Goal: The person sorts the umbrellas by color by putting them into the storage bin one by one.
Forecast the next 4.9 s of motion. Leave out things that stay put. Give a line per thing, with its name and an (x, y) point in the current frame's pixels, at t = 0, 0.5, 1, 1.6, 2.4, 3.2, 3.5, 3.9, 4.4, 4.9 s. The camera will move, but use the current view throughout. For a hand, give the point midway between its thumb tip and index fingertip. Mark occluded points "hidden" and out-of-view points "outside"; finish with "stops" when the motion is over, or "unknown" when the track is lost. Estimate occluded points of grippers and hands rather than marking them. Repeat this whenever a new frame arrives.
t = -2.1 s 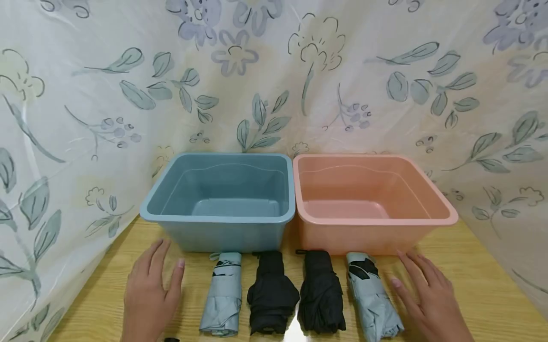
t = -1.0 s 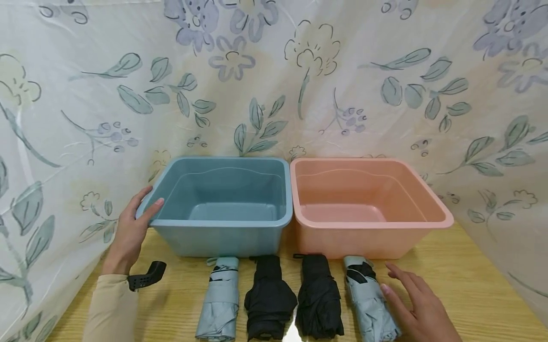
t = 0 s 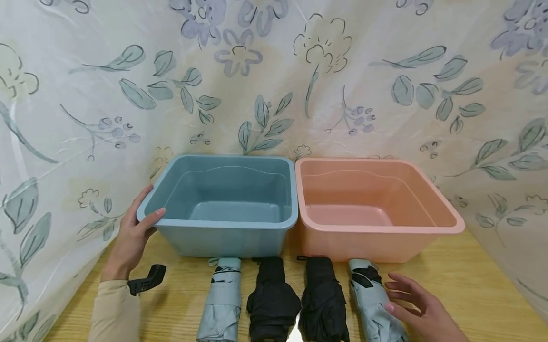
light blue folded umbrella: (375, 303) (373, 302) (368, 301) (373, 300) (372, 301) (371, 302) (366, 301) (375, 299) (345, 275) (234, 186)
right hand: (388, 287) (375, 293) (367, 306) (373, 298) (361, 292) (365, 296) (352, 301) (363, 292) (326, 262) (218, 175)

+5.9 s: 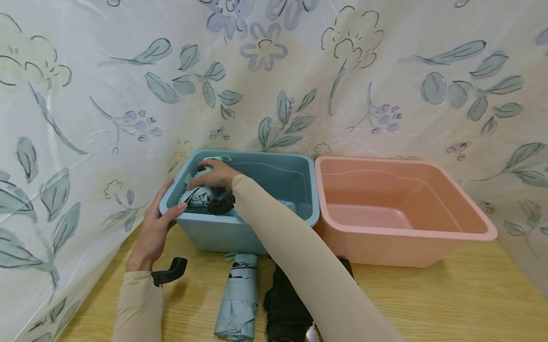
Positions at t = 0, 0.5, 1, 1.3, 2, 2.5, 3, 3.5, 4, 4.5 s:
light blue folded umbrella: (204, 188) (205, 193) (204, 195) (205, 198) (211, 204) stops
black folded umbrella: (345, 269) (345, 269) (345, 269) (345, 269) (345, 269) (345, 269) (345, 269) (345, 269) (345, 269) (343, 303)
right hand: (192, 177) (193, 181) (192, 179) (192, 181) (195, 182) (210, 175) (257, 182) (330, 232) (356, 273) (348, 283)

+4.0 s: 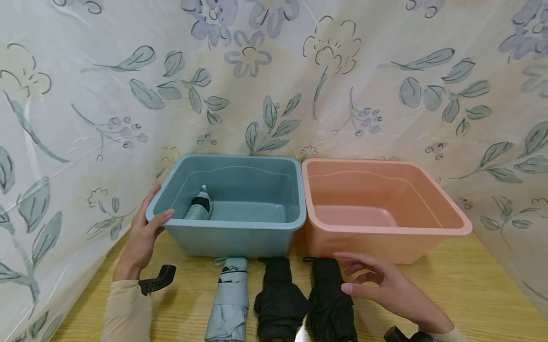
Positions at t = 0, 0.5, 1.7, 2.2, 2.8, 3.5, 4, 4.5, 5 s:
black folded umbrella: (330, 301) (332, 300) (335, 300) (338, 300) (348, 297) (366, 228) (344, 182) (328, 196) (326, 202)
right hand: (342, 270) (336, 281) (323, 294) (325, 292) (335, 288) (356, 217) (331, 173) (314, 187) (313, 196)

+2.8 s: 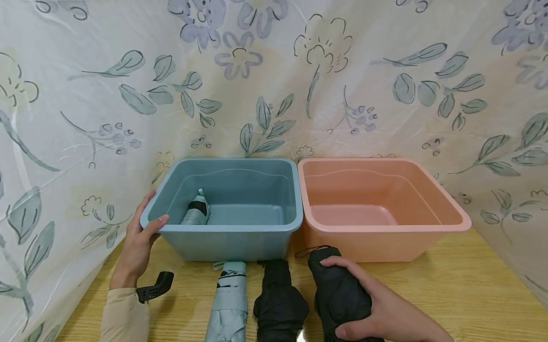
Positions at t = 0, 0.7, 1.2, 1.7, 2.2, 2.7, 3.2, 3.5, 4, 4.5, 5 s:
black folded umbrella: (344, 299) (360, 229) (338, 182) (323, 196) (322, 203) (320, 204) (320, 204) (318, 211) stops
right hand: (333, 289) (352, 217) (327, 173) (311, 187) (310, 196) (308, 197) (308, 196) (309, 199) (313, 195) (320, 190) (323, 227)

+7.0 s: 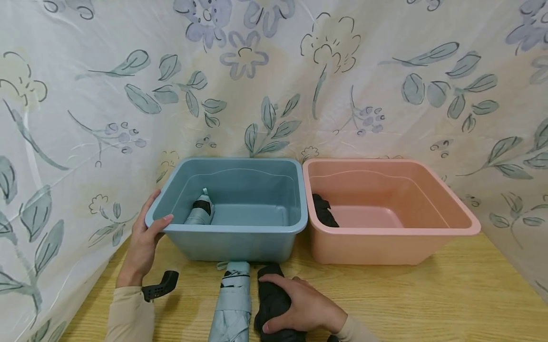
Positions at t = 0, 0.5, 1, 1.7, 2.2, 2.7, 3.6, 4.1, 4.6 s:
black folded umbrella: (277, 305) (280, 303) (278, 301) (279, 305) (308, 288) (348, 227) (360, 199) (351, 203) (349, 207)
right hand: (262, 302) (264, 295) (262, 294) (261, 300) (295, 272) (333, 207) (343, 185) (336, 196) (335, 201)

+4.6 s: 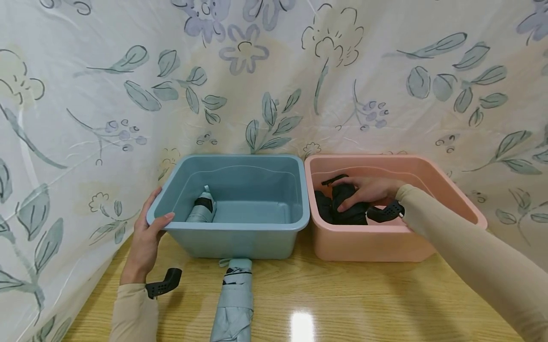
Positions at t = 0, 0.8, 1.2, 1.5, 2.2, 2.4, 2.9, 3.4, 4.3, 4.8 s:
right hand: (337, 198) (337, 199) (344, 194) (348, 192) (325, 232) (309, 252) (263, 282) (231, 288) (220, 300) (221, 304)

